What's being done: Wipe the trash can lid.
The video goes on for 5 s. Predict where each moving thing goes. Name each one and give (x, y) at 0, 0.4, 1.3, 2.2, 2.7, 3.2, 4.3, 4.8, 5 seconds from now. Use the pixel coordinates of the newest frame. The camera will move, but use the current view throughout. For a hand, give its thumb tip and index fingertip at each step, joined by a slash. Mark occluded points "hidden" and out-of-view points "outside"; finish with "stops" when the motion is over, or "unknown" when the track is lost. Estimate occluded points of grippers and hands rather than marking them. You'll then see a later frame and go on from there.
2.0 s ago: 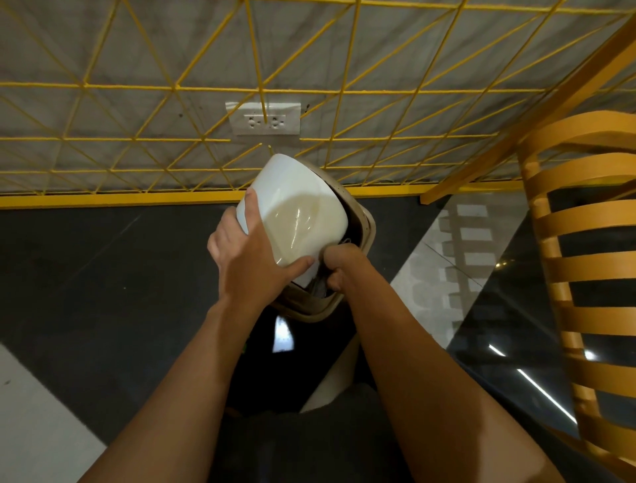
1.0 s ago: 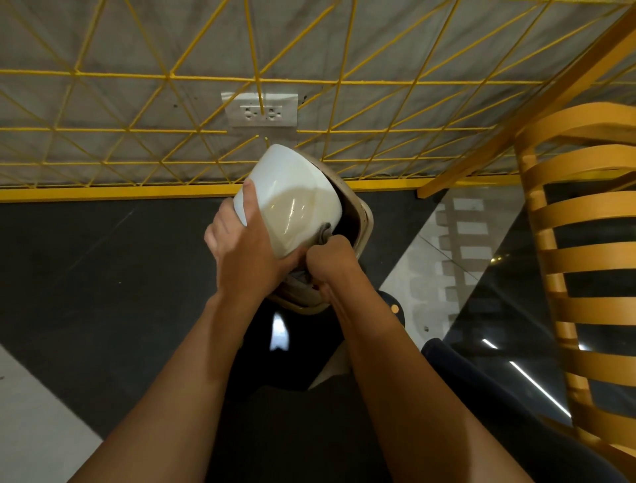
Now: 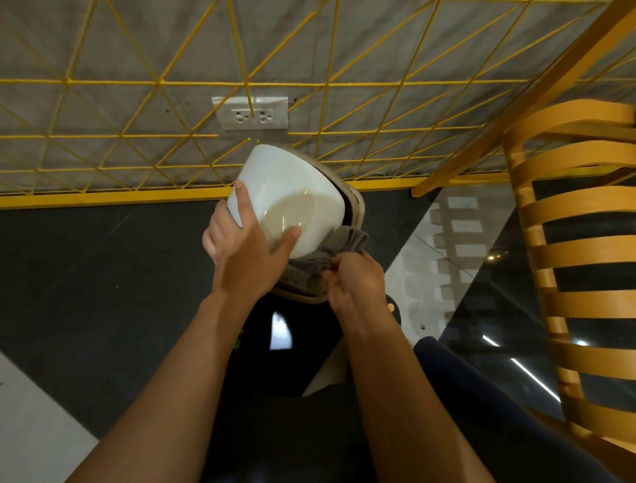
beige trash can with white swing lid: (294, 221) (294, 221) (283, 230) (274, 229) (274, 229) (284, 230) (272, 252) stops
gray cleaning cloth: (328, 253) (331, 227) (327, 170) (301, 209) (322, 230) (386, 204) (328, 234) (327, 210) (327, 219)
left hand: (296, 227)/(236, 182) (301, 243)/(238, 184) (295, 264)/(230, 180) (339, 241)/(281, 149) (326, 219)/(310, 221) (307, 255)/(251, 192) (323, 254)/(306, 189) (327, 249)/(308, 184) (326, 249)/(308, 185)
right hand: (332, 263)/(336, 237) (338, 231)/(333, 203) (332, 184)/(333, 133) (312, 195)/(292, 183) (326, 209)/(317, 205) (404, 190)/(380, 184) (338, 234)/(332, 215) (340, 206)/(327, 188) (327, 226)/(322, 212)

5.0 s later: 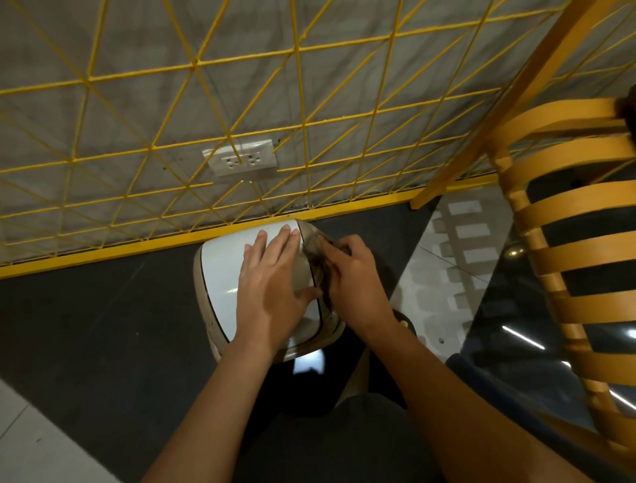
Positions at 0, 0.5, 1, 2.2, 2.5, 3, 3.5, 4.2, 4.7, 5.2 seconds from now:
gray cleaning cloth: (318, 252) (324, 254) (330, 262) (333, 273) (335, 268) (338, 272) (336, 277) (342, 295) (350, 304) (332, 349)
left hand: (321, 281)/(295, 222) (320, 286)/(295, 226) (312, 294)/(297, 229) (300, 259)/(307, 231) (303, 259)/(307, 231) (315, 269)/(308, 231) (310, 269)/(307, 232) (317, 269)/(307, 231) stops
right hand: (319, 259)/(313, 246) (330, 267)/(320, 240) (330, 266)/(319, 239) (315, 275)/(318, 270) (324, 266)/(325, 261) (328, 277)/(330, 262) (325, 292)/(327, 271) (332, 302)/(333, 291) (338, 313)/(341, 300) (320, 360)/(321, 345)

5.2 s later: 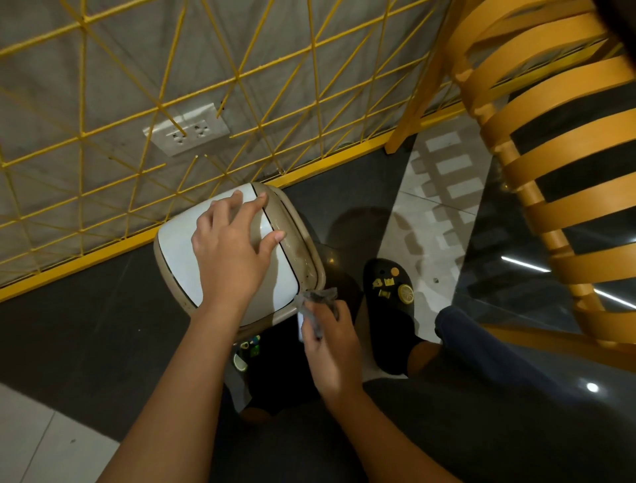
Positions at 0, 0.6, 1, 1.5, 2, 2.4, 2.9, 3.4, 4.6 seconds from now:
gray cleaning cloth: (315, 306) (312, 289) (321, 282) (324, 285) (314, 294) (331, 275) (325, 271) (327, 275) (326, 285)
left hand: (280, 228)/(260, 194) (281, 229)/(262, 193) (288, 237)/(262, 193) stops
right hand: (304, 318)/(303, 303) (303, 283)/(308, 275) (310, 274)/(313, 269) (314, 280)/(314, 272) (315, 271)/(316, 262) (323, 275)/(326, 272) (318, 272)/(323, 268) (317, 277)/(322, 271) (313, 286)/(320, 284)

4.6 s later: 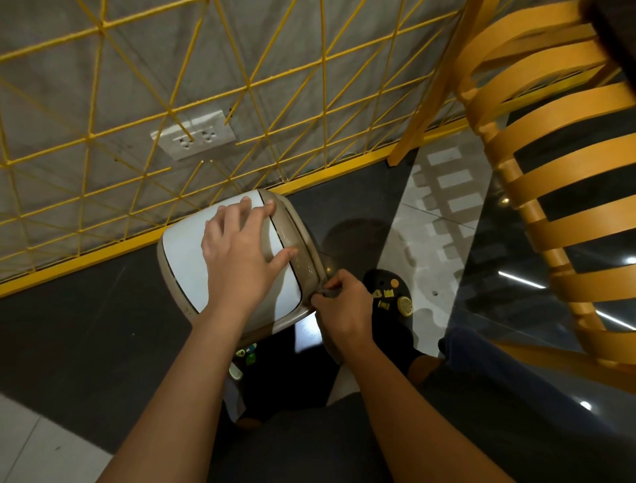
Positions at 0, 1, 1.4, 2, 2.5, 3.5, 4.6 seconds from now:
gray cleaning cloth: (328, 295) (328, 276) (326, 274) (326, 273) (311, 239) (323, 278) (314, 271)
left hand: (292, 245)/(269, 199) (294, 247)/(269, 202) (294, 246)/(268, 201) (293, 245)/(268, 199) (294, 245)/(270, 199) (293, 250)/(267, 195) (298, 274)/(291, 204)
right hand: (315, 296)/(322, 294) (321, 270)/(325, 268) (321, 271)/(325, 268) (319, 264)/(321, 262) (302, 223)/(307, 229) (316, 275)/(320, 275) (316, 262)/(311, 240)

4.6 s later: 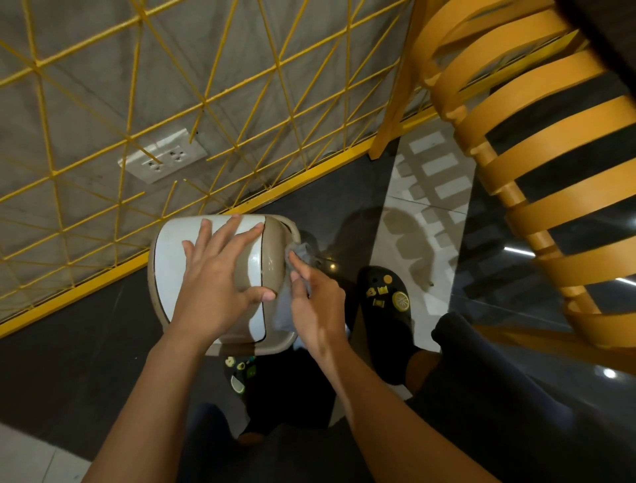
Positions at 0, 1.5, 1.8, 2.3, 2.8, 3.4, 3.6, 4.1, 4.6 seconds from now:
gray cleaning cloth: (293, 283) (288, 236) (291, 245) (292, 241) (313, 287) (306, 260) (310, 267) (305, 243) (304, 254)
right hand: (293, 273)/(287, 251) (290, 239)/(278, 206) (288, 253)/(276, 221) (289, 245)/(277, 215) (298, 281)/(310, 262) (297, 250)/(299, 234) (298, 274)/(302, 239) (294, 241)/(304, 227) (288, 245)/(298, 234)

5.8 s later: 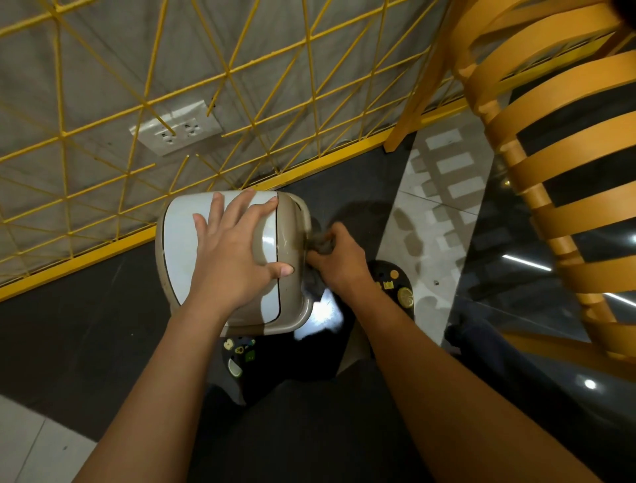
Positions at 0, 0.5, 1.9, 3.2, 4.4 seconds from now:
beige trash can with white swing lid: (235, 262) (234, 262) (231, 277) (226, 277) (221, 273)
gray cleaning cloth: (317, 259) (318, 276) (305, 303) (304, 236) (302, 245)
left hand: (292, 261)/(274, 193) (289, 262)/(272, 192) (301, 266)/(231, 206) (295, 262)/(235, 210) (289, 271)/(241, 208)
right hand: (305, 251)/(319, 242) (308, 264)/(314, 254) (305, 286)/(318, 279) (296, 244)/(299, 236) (296, 242)/(297, 235)

